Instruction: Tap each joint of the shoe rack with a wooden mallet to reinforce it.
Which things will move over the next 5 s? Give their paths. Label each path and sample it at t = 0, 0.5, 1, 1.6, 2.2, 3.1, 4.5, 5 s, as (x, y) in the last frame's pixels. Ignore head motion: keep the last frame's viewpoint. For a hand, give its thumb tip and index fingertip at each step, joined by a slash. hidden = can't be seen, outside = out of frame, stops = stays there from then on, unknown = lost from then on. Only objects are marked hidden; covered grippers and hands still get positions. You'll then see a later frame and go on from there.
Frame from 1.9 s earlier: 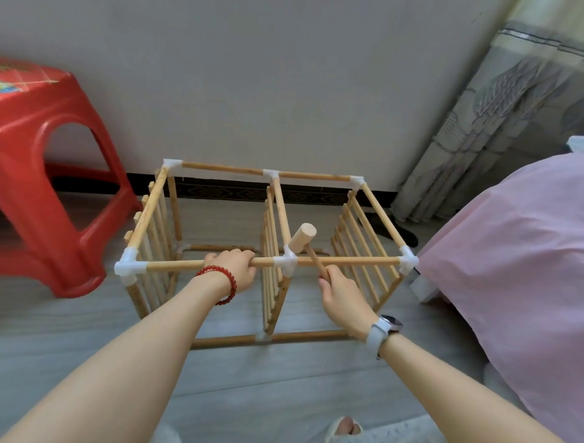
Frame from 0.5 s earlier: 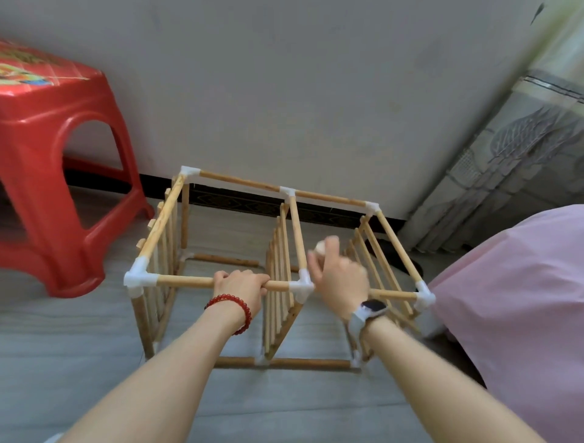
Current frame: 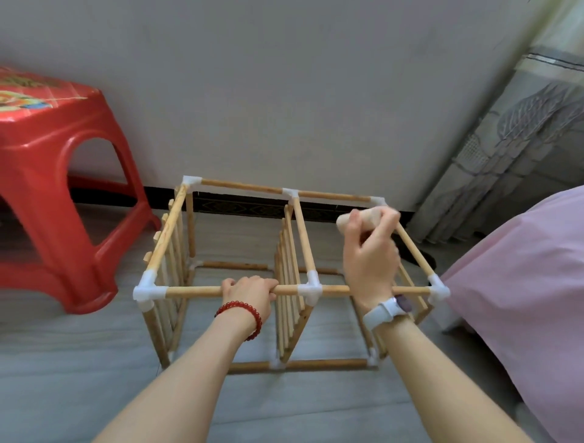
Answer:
wooden shoe rack: (287, 274) (292, 276) (293, 274) (314, 277) (317, 276) (314, 277) (293, 236) (293, 233)
wooden mallet: (363, 224) (324, 244) (382, 251) (475, 281) (503, 256) (486, 267) (428, 131) (387, 182)
left hand: (272, 285)/(279, 289) (271, 284)/(280, 284) (303, 286)/(304, 273) (416, 284)/(398, 288) (413, 284)/(397, 288) (412, 286)/(395, 289) (352, 198)/(342, 203) (352, 200)/(342, 204)
right hand: (339, 217)/(353, 218) (308, 242)/(325, 236) (369, 239)/(380, 242) (452, 264)/(465, 273) (486, 237)/(493, 249) (471, 245)/(484, 256) (415, 125)/(420, 136) (377, 177)/(388, 184)

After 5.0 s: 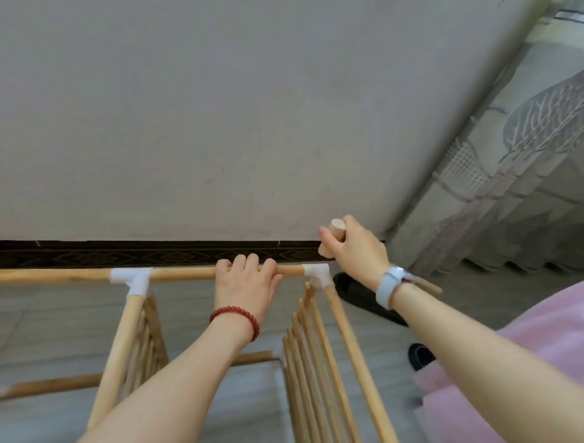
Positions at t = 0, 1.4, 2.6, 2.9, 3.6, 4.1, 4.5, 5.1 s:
wooden shoe rack: (141, 365) (134, 370) outside outside hidden hidden hidden hidden
wooden mallet: (338, 237) (341, 248) outside outside hidden hidden hidden hidden
left hand: (275, 271)/(260, 275) (276, 271)/(266, 267) outside outside unknown
right hand: (319, 229)/(339, 239) (319, 244)/(338, 257) outside outside unknown

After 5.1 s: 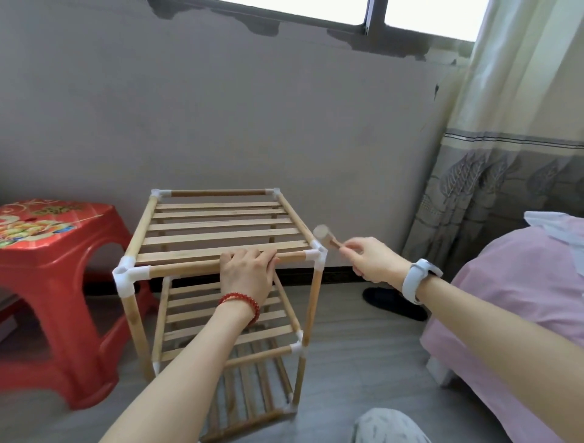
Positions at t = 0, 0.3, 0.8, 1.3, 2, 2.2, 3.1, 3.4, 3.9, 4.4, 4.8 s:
wooden shoe rack: (228, 306) (228, 300) (226, 309) (225, 311) (224, 309) (222, 310) (222, 314) (223, 317) (214, 329) (248, 319) (291, 304)
wooden mallet: (334, 243) (342, 208) (355, 208) (392, 163) (412, 175) (354, 222) (365, 232) (356, 218) (162, 251) (316, 236) (406, 253)
left hand: (273, 258)/(273, 250) (269, 257)/(268, 239) (258, 279)/(260, 239) (258, 280)/(258, 239) (257, 280)/(258, 241) (255, 283)/(258, 242) (255, 289)/(258, 243) (254, 282)/(253, 245) (125, 291)/(132, 281) (282, 269)/(278, 277) (366, 274)/(360, 291)
right hand: (341, 245)/(336, 247) (350, 226)/(344, 230) (366, 237)/(367, 256) (392, 218)/(389, 227) (397, 235)/(392, 248) (373, 249)/(368, 268) (372, 278)/(371, 290) (356, 274)/(354, 286) (201, 267)/(201, 285) (346, 261)/(338, 279) (432, 282)/(422, 297)

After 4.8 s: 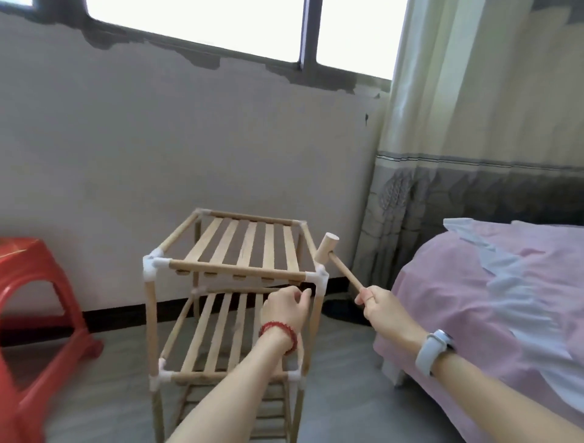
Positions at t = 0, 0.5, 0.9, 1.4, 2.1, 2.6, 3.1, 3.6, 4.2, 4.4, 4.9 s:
wooden shoe rack: (237, 324) (249, 325) (246, 324) (244, 328) (245, 328) (244, 331) (240, 339) (243, 356) stops
wooden mallet: (339, 264) (372, 217) (392, 202) (353, 285) (365, 281) (314, 244) (241, 213) (255, 252) (279, 218) (284, 198) (247, 297)
left hand: (307, 286)/(304, 304) (266, 270)/(268, 262) (265, 272)/(266, 264) (265, 274)/(266, 266) (266, 275)/(267, 266) (233, 269)/(234, 248) (196, 302)/(202, 293) (227, 320)/(227, 301) (186, 318)/(188, 298) (194, 313)/(195, 289) (198, 312)/(196, 285)
right hand: (363, 287)/(355, 302) (394, 237)/(386, 249) (405, 238)/(397, 247) (370, 312)/(368, 325) (381, 307)/(377, 319) (326, 274)/(321, 281) (256, 244)/(251, 255) (273, 295)/(272, 303) (287, 275)/(283, 289) (305, 237)/(297, 253) (273, 325)/(276, 347)

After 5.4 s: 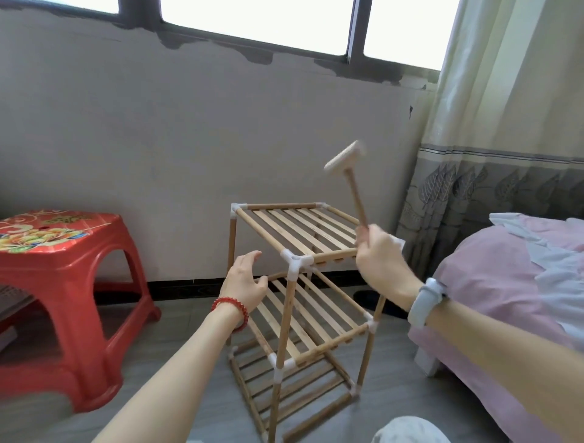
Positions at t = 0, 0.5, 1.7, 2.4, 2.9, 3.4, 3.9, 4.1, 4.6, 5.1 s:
wooden shoe rack: (304, 313) (307, 307) (301, 293) (297, 292) (296, 287) (297, 288) (299, 289) (300, 289) (300, 295) (304, 297)
wooden mallet: (353, 183) (330, 228) (435, 210) (399, 260) (421, 173) (396, 240) (425, 185) (399, 234) (416, 189) (326, 242)
left hand: (264, 273)/(259, 247) (288, 275)/(291, 244) (362, 246)/(355, 247) (351, 248)/(335, 255) (351, 250)/(335, 254) (349, 253)/(332, 256) (349, 254)/(333, 259) (347, 257)/(331, 261) (343, 266)/(332, 263) (254, 252)/(249, 244)
right hand: (351, 227)/(347, 243) (347, 252)/(344, 273) (432, 228)/(430, 221) (374, 234)/(378, 233) (410, 151)/(424, 156) (377, 229)/(391, 228) (409, 172)/(424, 173) (381, 226)/(396, 223) (400, 179)/(416, 178) (318, 245)/(323, 230)

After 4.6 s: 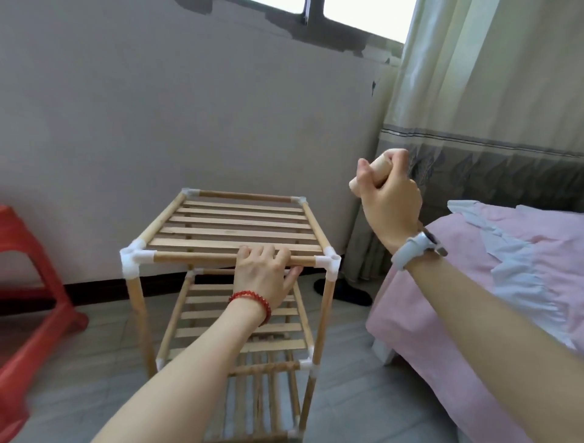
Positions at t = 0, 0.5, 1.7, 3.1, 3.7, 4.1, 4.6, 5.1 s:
wooden shoe rack: (239, 311) (245, 313) (198, 306) (194, 301) (193, 301) (193, 304) (192, 305) (194, 312)
wooden mallet: (379, 178) (270, 244) (314, 219) (309, 225) (300, 245) (290, 233) (324, 190) (305, 198)
left hand: (293, 270)/(280, 266) (179, 257)/(175, 246) (250, 250)/(253, 245) (247, 253)/(250, 246) (248, 255)/(250, 249) (247, 256)/(249, 249) (245, 256)/(249, 249) (228, 260)/(234, 264)
right hand: (360, 165)/(380, 163) (259, 250)/(266, 230) (293, 203)/(313, 207) (293, 211)/(310, 215) (283, 235)/(301, 240) (272, 228)/(288, 231) (309, 180)/(322, 190) (295, 176)/(307, 190)

